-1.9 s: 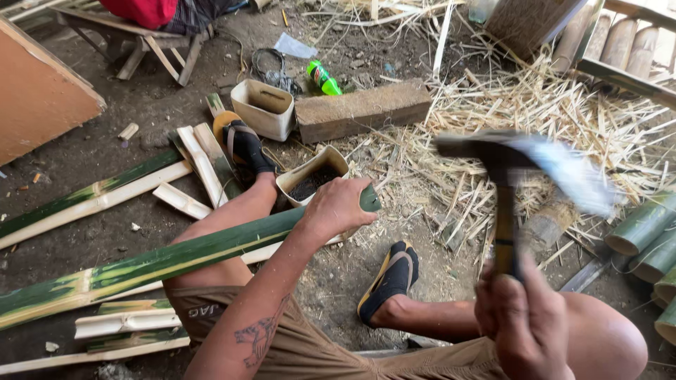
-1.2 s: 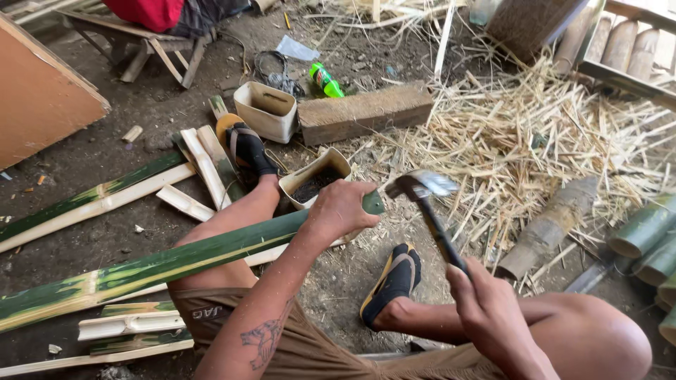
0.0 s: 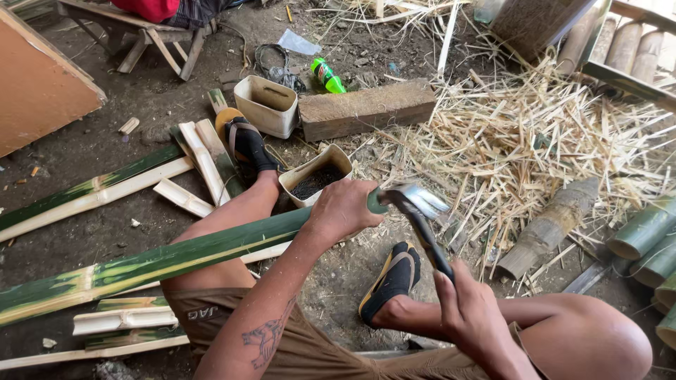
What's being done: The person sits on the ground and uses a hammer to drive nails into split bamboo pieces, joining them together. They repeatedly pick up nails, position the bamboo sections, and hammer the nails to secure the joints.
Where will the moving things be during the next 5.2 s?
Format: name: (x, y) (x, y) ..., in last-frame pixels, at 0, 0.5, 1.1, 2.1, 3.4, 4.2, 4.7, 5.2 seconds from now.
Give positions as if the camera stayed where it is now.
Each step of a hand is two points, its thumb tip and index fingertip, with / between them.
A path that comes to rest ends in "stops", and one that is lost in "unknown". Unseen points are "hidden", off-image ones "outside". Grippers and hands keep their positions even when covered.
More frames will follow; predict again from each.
claw hammer with black and yellow handle: (425, 232) (404, 151) (417, 148) (404, 156) (439, 206) (448, 199) (445, 202) (501, 204)
long frame of green split bamboo slats: (158, 262) (152, 264) (213, 260) (160, 254) (158, 258) stops
left hand: (382, 214)/(371, 204) (365, 258)/(360, 253) (324, 178)/(324, 178) (367, 259)/(373, 266) (384, 194)/(381, 186) (385, 192)/(385, 183) (391, 201)/(390, 186) (385, 195)/(388, 188)
right hand: (440, 274)/(448, 279) (376, 188)/(384, 181) (383, 190)/(391, 187) (374, 186)/(380, 186) (464, 264)/(466, 269) (467, 250)/(472, 256) (461, 257)/(470, 274) (489, 254)/(480, 255)

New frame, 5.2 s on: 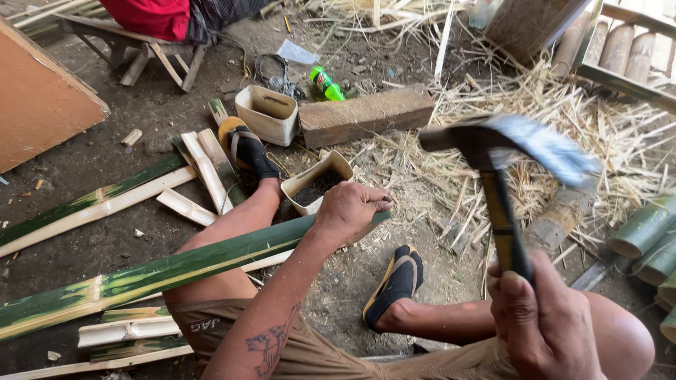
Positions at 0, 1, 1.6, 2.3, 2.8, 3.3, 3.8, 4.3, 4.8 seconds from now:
claw hammer with black and yellow handle: (502, 211) (502, 200) (539, 190) (472, 212) (505, 201) (427, 228) (379, 144) (379, 136) (385, 134)
long frame of green split bamboo slats: (169, 271) (169, 272) (174, 270) (165, 265) (161, 270) (162, 261) (157, 268) (186, 252) (214, 241)
cream plastic tub of rusty nails with rope handle: (266, 114) (266, 114) (266, 114) (266, 114) (266, 114) (266, 114) (266, 114) (272, 99) (269, 154)
left hand: (389, 203)/(392, 196) (389, 225)/(370, 213) (388, 225)/(361, 208) (383, 227)/(356, 214) (381, 228)/(355, 213) (382, 232)/(353, 215) (365, 197)/(349, 206) (299, 130)/(296, 106) (270, 188)/(267, 193)
right hand: (491, 260)/(483, 261) (515, 265)/(507, 270) (511, 259)/(495, 262) (492, 268)/(488, 279) (497, 266)/(484, 275) (448, 272)/(456, 282) (367, 188)/(378, 183) (366, 172)/(371, 167) (374, 173)/(378, 171)

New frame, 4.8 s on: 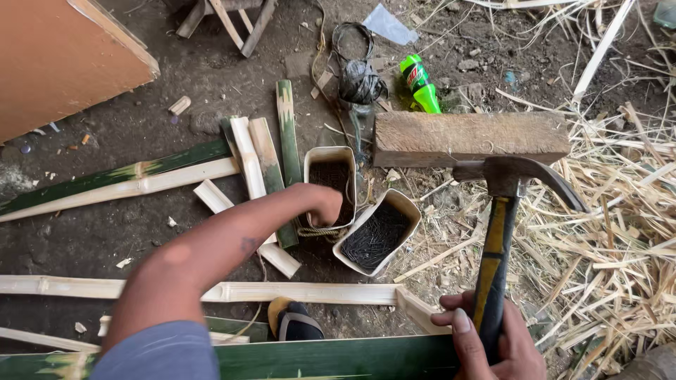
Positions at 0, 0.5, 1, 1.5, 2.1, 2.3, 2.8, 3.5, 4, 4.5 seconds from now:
claw hammer with black and yellow handle: (494, 253) (494, 257) (487, 252) (491, 251) (535, 300) (589, 341) outside outside outside outside
long frame of green split bamboo slats: (238, 360) (277, 368) (302, 360) (231, 356) outside outside outside outside outside outside
left hand: (323, 221)/(317, 223) (334, 199)/(335, 199) (339, 192)/(340, 195) (382, 193)/(373, 199) (459, 319)/(456, 319) (472, 335)/(465, 332) (450, 271)/(459, 278) outside (484, 348)/(477, 321) (482, 376)/(483, 358)
right hand: (463, 314)/(467, 300) (467, 319)/(469, 303) (460, 318)/(460, 301) (452, 307)/(456, 295) (466, 347)/(488, 329) (484, 375)/(514, 358) outside outside outside outside

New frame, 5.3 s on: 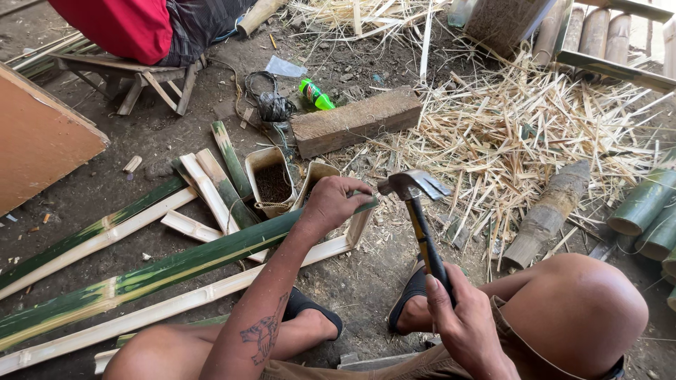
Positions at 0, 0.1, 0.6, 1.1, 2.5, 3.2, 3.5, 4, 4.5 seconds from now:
claw hammer with black and yellow handle: (423, 231) (422, 232) (405, 235) (371, 183) (416, 234) (414, 238) (421, 241) (404, 243) (424, 232)
long frame of green split bamboo slats: (174, 269) (172, 271) (172, 271) (173, 265) (169, 280) (165, 279) (168, 282) (161, 280) (160, 280)
left hand: (371, 197)/(372, 191) (366, 190)/(364, 187) (340, 171)/(341, 167) (354, 176)/(352, 178) (371, 212)/(371, 204) (370, 213)/(369, 206) (373, 236)/(362, 195) (374, 233)/(349, 214) (374, 230)/(350, 216)
right hand: (426, 277)/(430, 275) (426, 279)/(428, 279) (411, 275)/(413, 267) (351, 224)/(367, 196) (428, 279)/(425, 282) (432, 288)/(434, 289) (437, 289)/(439, 284) (425, 284)/(430, 286) (443, 272)/(451, 275)

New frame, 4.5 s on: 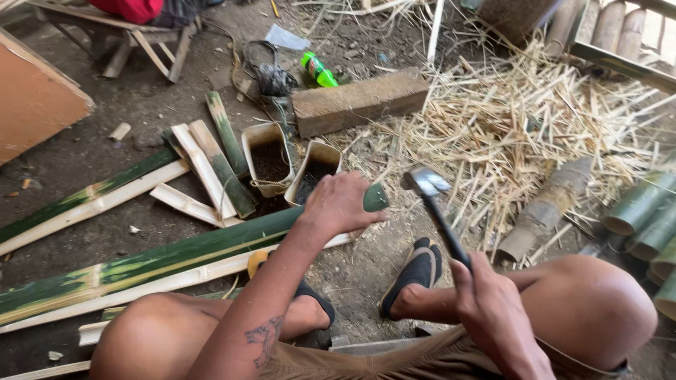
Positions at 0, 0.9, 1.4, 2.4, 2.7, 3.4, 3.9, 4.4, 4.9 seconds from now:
claw hammer with black and yellow handle: (441, 225) (458, 231) (424, 229) (420, 227) (436, 222) (445, 215) (433, 218) (424, 221) (420, 218)
left hand: (389, 220)/(364, 203) (388, 218)/(363, 199) (388, 218)/(365, 198) (351, 151)/(358, 150) (374, 168)/(370, 166) (383, 190)/(386, 185) (381, 194)/(385, 184) (384, 226)/(367, 211) (383, 223)/(367, 210)
right hand: (459, 268)/(466, 271) (463, 275)/(460, 280) (441, 272)/(449, 278) (430, 265)/(435, 271) (447, 264)/(442, 281) (456, 262)/(458, 269) (454, 257)/(459, 260) (448, 263)/(456, 265) (442, 264)/(447, 265)

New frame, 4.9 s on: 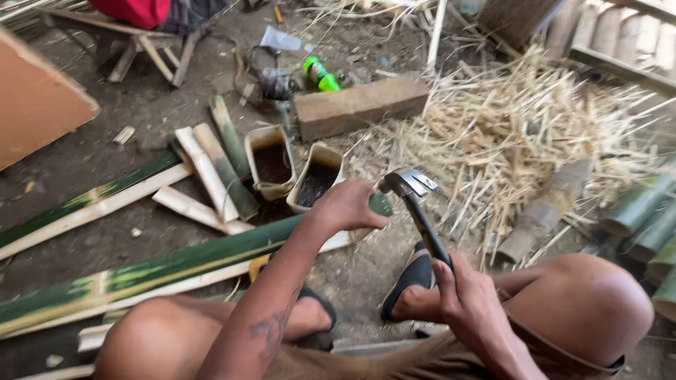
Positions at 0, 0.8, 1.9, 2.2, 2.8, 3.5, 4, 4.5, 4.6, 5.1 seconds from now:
claw hammer with black and yellow handle: (425, 226) (427, 221) (381, 271) stops
long frame of green split bamboo slats: (169, 268) (171, 272) (168, 278) (171, 282) (174, 297) (110, 304) (110, 304) (129, 274) (164, 271) (277, 199)
left hand: (385, 231)/(370, 218) (391, 233)/(360, 219) (374, 196)/(357, 209) (329, 183)/(319, 195) (309, 170)/(304, 184) (308, 166)/(312, 161) (180, 221)/(194, 222) outside outside (119, 231)/(135, 221)
right hand: (444, 273)/(449, 274) (449, 263)/(458, 271) (387, 245)/(397, 245) (358, 179)/(358, 178) (316, 199)/(316, 199) (318, 157)/(316, 160) (237, 241)/(237, 222) (297, 234)/(266, 219) (316, 221)/(291, 212) (444, 143)/(437, 133)

